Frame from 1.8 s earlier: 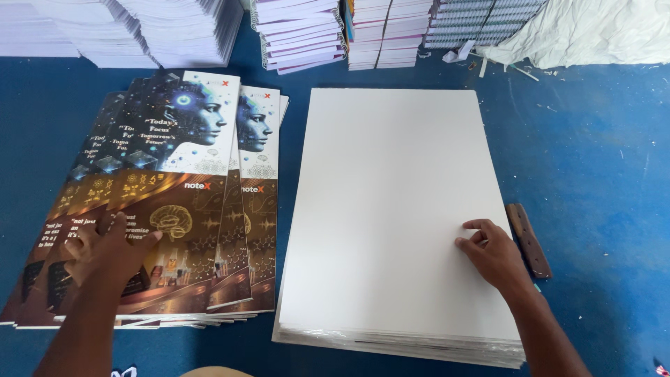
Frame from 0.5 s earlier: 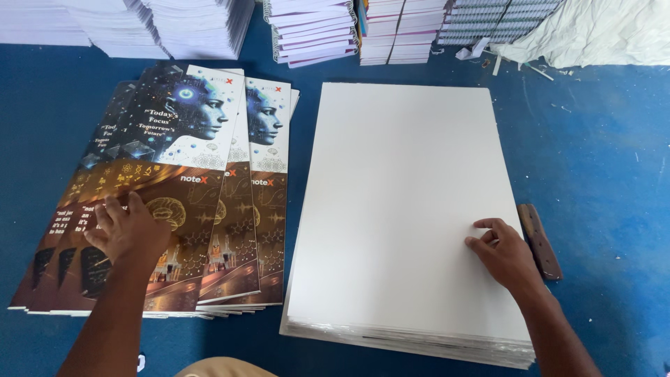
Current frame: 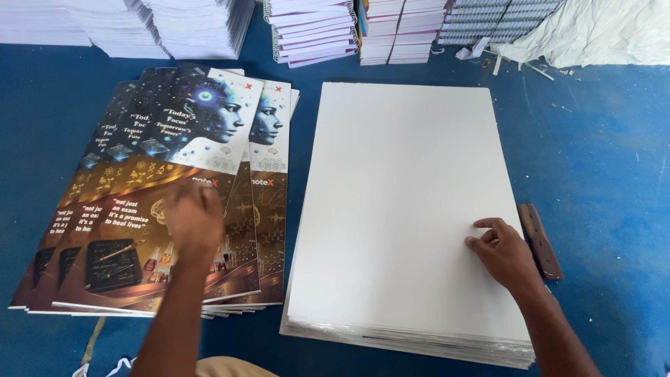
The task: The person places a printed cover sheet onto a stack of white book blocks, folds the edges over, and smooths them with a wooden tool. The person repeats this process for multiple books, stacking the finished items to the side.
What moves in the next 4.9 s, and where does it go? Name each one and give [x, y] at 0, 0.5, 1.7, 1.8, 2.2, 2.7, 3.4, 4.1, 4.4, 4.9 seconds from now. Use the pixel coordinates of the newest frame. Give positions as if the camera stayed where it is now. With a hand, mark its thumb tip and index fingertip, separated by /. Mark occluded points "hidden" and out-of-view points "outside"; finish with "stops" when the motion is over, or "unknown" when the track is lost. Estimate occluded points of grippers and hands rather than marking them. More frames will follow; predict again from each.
folded printed noteX cover: [173, 182] [208, 189] [219, 190] stops
printed cover sheet with white reverse: [406, 201] [406, 201] [406, 201] [406, 201] [407, 199] [410, 199] [419, 201] [426, 201] [432, 201] [443, 202]
left hand: [208, 186]/[207, 195] [292, 216]/[288, 212] [316, 226]/[301, 213] [314, 226]/[301, 212] [313, 223]/[303, 210] [312, 223]/[304, 209] [320, 226]/[312, 209] [324, 227]/[314, 207] [327, 228]/[318, 208] [337, 233]/[325, 209]
right hand: [469, 241]/[478, 228] [469, 241]/[478, 229] [470, 240]/[479, 228] [470, 240]/[479, 228] [471, 240]/[479, 228] [505, 233]/[531, 224] [522, 235]/[536, 234] [532, 230]/[538, 235] [543, 225]/[549, 226] [560, 218]/[565, 219]

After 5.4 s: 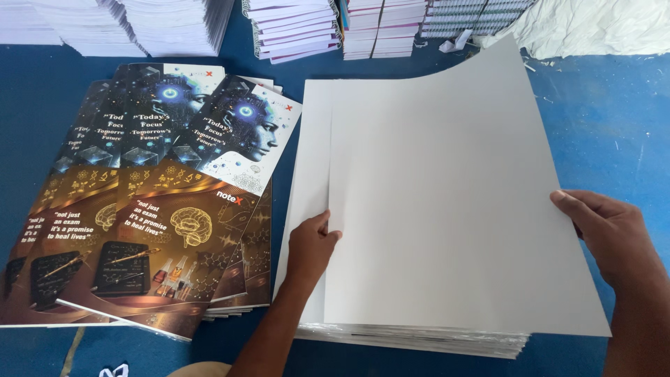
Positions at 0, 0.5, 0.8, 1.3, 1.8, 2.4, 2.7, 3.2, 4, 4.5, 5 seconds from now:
printed cover sheet with white reverse: [444, 197] [454, 195] [461, 194] [451, 196] [440, 195] [433, 187] [426, 185] [418, 180] [416, 181] [411, 182] [410, 183]
left hand: [340, 234]/[326, 210] [351, 236]/[337, 211] [356, 235]/[343, 209] [358, 234]/[346, 212] [361, 237]/[348, 215] [359, 237]/[360, 221] [362, 221]/[361, 230] [371, 215]/[366, 233] [368, 216]/[363, 232] [362, 221]/[345, 200] [358, 224]/[346, 202]
right hand: [561, 197]/[563, 201] [558, 191]/[564, 199] [541, 181]/[550, 186] [505, 184]/[504, 175] [454, 207]/[453, 182] [412, 223]/[411, 201] [402, 227]/[400, 207] [388, 223]/[387, 201] [417, 182]/[443, 145] [406, 192]/[431, 150] [400, 195]/[425, 155]

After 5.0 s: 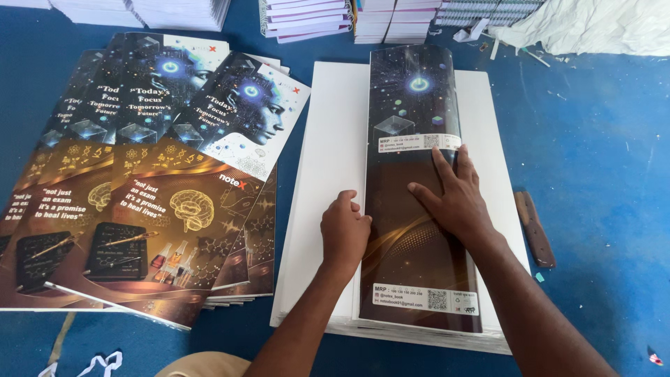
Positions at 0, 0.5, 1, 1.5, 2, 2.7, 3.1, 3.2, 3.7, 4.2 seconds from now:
left hand: [367, 219]/[354, 195] [364, 218]/[352, 194] [362, 217]/[353, 193] [361, 218]/[353, 194] [362, 218]/[354, 194] [361, 217]/[362, 192] [383, 219]/[377, 209] [393, 222]/[380, 207] [402, 227]/[392, 188] [402, 229]/[394, 167]
right hand: [410, 190]/[436, 150] [408, 190]/[433, 151] [406, 192]/[432, 153] [406, 192]/[432, 154] [407, 193]/[432, 155] [406, 194]/[431, 156] [405, 193]/[428, 158] [405, 193]/[428, 158] [409, 193]/[426, 161] [407, 195]/[433, 161]

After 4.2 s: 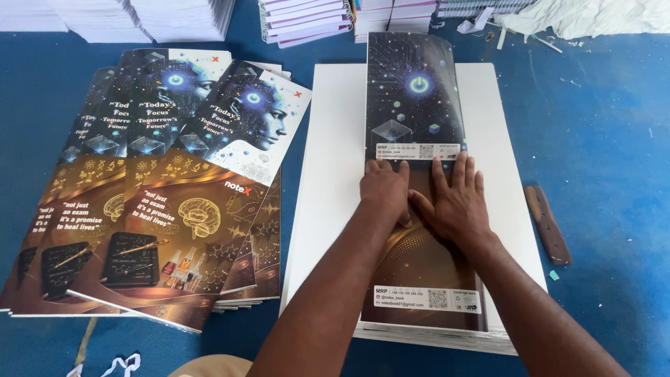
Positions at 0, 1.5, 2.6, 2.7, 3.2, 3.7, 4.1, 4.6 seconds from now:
brown wooden smoothing tool: [548, 225] [548, 225] [548, 225] [548, 225] [546, 225] [552, 216] [518, 181] [473, 207]
right hand: [412, 192]/[439, 157] [426, 188]/[461, 154] [524, 202]/[522, 197] [530, 205]/[527, 201] [544, 232]/[554, 220] [543, 221]/[553, 214] [515, 192]/[509, 176] [463, 219]/[452, 194]

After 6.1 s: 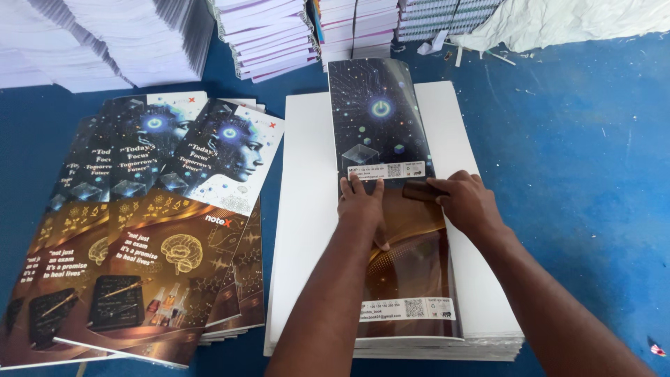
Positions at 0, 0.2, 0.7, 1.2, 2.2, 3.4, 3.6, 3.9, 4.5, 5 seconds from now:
brown wooden smoothing tool: [435, 193] [436, 187] [432, 171] [430, 159] [424, 135] [423, 109] [423, 105] [423, 98] [422, 92] [424, 93]
right hand: [441, 197]/[431, 180] [442, 191]/[432, 174] [438, 174]/[427, 160] [433, 164]/[428, 147] [428, 142]/[424, 124] [427, 118]/[429, 100] [427, 116]/[429, 98] [427, 110]/[430, 92] [425, 100]/[427, 84] [426, 100]/[428, 87]

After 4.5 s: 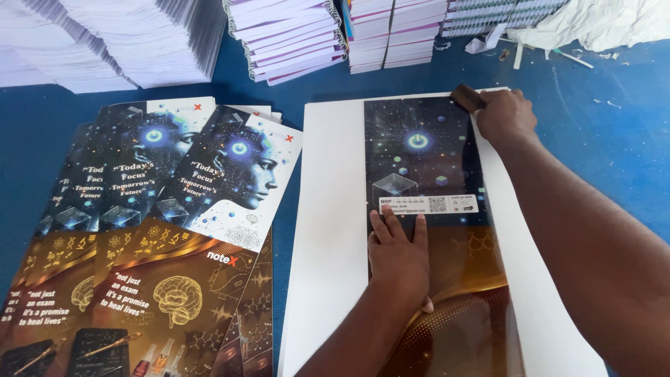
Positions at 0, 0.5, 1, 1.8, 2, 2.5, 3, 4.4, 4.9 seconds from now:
brown wooden smoothing tool: [476, 106] [477, 106] [474, 121] [476, 149] [477, 153] [480, 169] [484, 185] [496, 217] [498, 232]
right hand: [477, 113]/[480, 93] [477, 113]/[479, 96] [477, 128]/[474, 111] [480, 155]/[476, 135] [481, 160]/[478, 138] [487, 176]/[480, 154] [491, 191]/[484, 167] [495, 225]/[493, 202] [498, 241]/[497, 216]

